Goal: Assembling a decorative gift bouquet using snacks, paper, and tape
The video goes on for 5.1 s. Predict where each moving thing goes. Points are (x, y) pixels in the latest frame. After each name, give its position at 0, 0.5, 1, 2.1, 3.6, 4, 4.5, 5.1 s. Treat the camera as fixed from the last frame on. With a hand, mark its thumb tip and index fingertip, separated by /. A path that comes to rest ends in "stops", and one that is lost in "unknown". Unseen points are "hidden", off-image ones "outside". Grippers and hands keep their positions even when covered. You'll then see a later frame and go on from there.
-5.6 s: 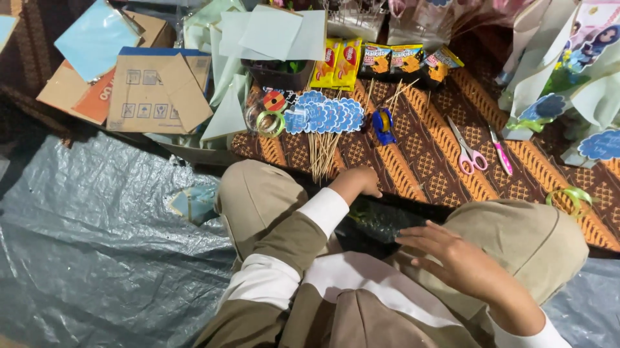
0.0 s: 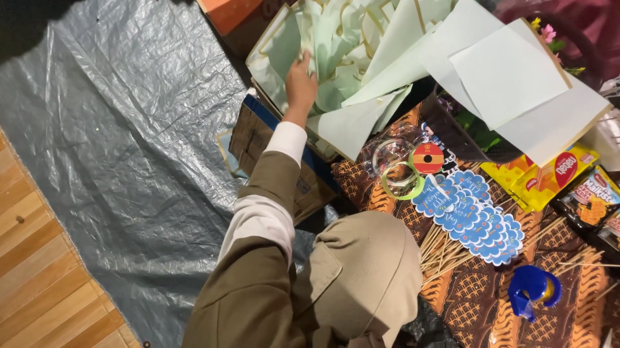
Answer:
pale paper cone with lime green band: (315, 39) (317, 25) (365, 49) outside outside outside outside outside
pale paper cone with dark green band: hidden (319, 57) (352, 100) outside (588, 333) outside outside (581, 241)
purple ribbon: hidden (338, 18) (401, 67) outside outside outside outside outside
left hand: (313, 78)/(307, 52) (281, 28)/outside (320, 59)/(304, 20) outside/(605, 303) (617, 314)/(614, 236) (566, 334)/(592, 314) (586, 346)/(575, 295) (550, 281)/(542, 255)

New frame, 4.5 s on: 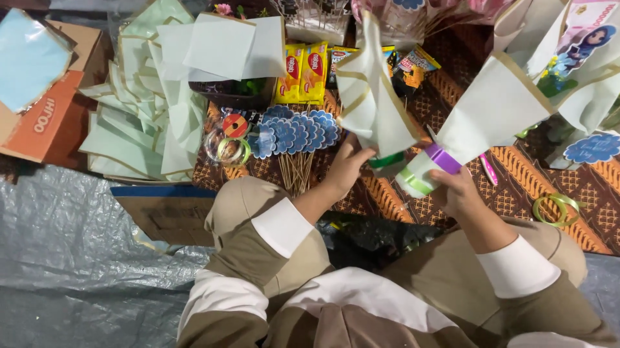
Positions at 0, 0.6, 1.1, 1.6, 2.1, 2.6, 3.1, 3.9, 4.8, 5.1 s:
pale paper cone with lime green band: (480, 121) (414, 214) (429, 209) (421, 211) (422, 198) (354, 147) (405, 167) (327, 122) (278, 98) (281, 100)
pale paper cone with dark green band: (373, 104) (334, 98) (133, 92) (138, 134) (166, 144) stops
purple ribbon: (443, 159) (444, 178) (452, 170) (438, 169) (441, 161) (379, 177) (389, 199) (339, 148) (296, 124) (300, 124)
small gold-edged paper scrap: hidden hidden hidden hidden hidden hidden hidden (411, 159) (378, 183) (378, 182)
left hand: (383, 147)/(370, 126) (344, 132)/(340, 122) (139, 108)/(157, 100) (144, 146)/(162, 139) (223, 131)/(223, 112) (391, 194)/(385, 182) (386, 207)/(378, 204) (346, 161)/(336, 148) (304, 135)/(294, 126) (307, 136)/(297, 127)
right hand: (423, 168)/(420, 156) (440, 155)/(460, 167) (445, 156)/(460, 164) (426, 160)/(445, 164) (413, 165)/(438, 147) (386, 201)/(385, 157) (413, 176)/(415, 160) (430, 155)/(436, 136) (388, 177)/(390, 166) (395, 170)/(392, 164)

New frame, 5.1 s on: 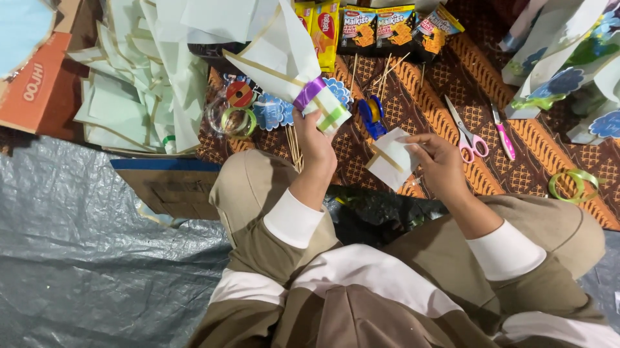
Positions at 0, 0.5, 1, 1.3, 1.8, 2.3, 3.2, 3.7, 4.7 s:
pale paper cone with lime green band: (289, 66) (342, 73) (410, 98) (422, 103) (424, 110) (422, 109) (424, 115) stops
purple ribbon: (309, 94) (354, 104) (398, 139) (402, 147) (404, 151) (400, 152) (403, 157) stops
small gold-edged paper scrap: (393, 159) (354, 229) hidden hidden hidden hidden hidden hidden hidden
left hand: (317, 108)/(305, 97) (359, 120)/(348, 106) (396, 155)/(391, 128) (405, 168)/(397, 134) (404, 165)/(399, 139) (394, 160)/(396, 147) (405, 173)/(399, 145) (399, 166)/(396, 141) (400, 158)/(394, 137)
right hand: (412, 146)/(409, 140) (386, 200)/(381, 193) (407, 162)/(419, 134) (409, 159)/(419, 135) (412, 157)/(417, 145) (413, 156)/(416, 148) (421, 160)/(415, 158) (413, 158)/(420, 146) (412, 163)/(416, 154)

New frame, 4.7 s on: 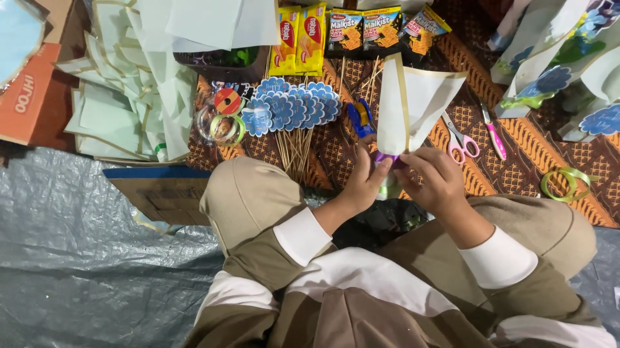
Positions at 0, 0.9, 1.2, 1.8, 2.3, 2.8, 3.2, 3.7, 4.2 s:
pale paper cone with lime green band: (407, 114) (389, 117) (394, 117) (406, 119) (401, 115) (402, 117) (406, 119) (408, 122) (413, 126)
left hand: (389, 159)/(383, 137) (396, 165)/(381, 144) (398, 166)/(383, 145) (396, 163)/(391, 142) (397, 166)/(388, 138) (386, 176)/(387, 144) (392, 175)/(383, 140) (390, 172)/(390, 148) (391, 172)/(379, 141)
right hand: (401, 163)/(404, 154) (403, 162)/(403, 163) (407, 163)/(405, 164) (413, 159)/(412, 160) (402, 159)/(405, 152) stops

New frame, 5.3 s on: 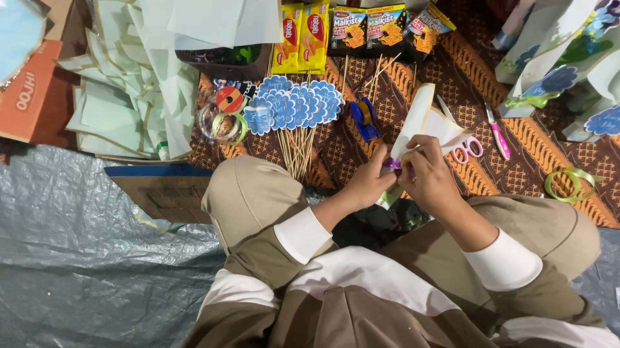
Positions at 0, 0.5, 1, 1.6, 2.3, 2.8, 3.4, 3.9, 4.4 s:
pale paper cone with lime green band: (419, 126) (410, 131) (417, 128) (416, 123) (445, 135) (433, 142) (425, 123) (434, 131) (386, 95)
purple ribbon: (392, 164) (390, 159) (391, 161) (399, 162) (397, 168) (472, 146) (480, 145) (497, 148) (514, 162)
left hand: (401, 174)/(390, 143) (393, 169)/(389, 148) (394, 170)/(387, 145) (395, 166)/(387, 143) (392, 182)/(405, 131) (400, 167)/(401, 140) (394, 159)/(381, 122) (404, 166)/(391, 127) (368, 136)/(362, 113)
right hand: (408, 167)/(407, 165) (401, 166)/(400, 160) (396, 165)/(399, 160) (427, 154)/(423, 159) (485, 132)/(484, 117) (568, 117)/(572, 119) (573, 126)/(579, 128) (605, 124)/(595, 125) (606, 117)/(597, 127)

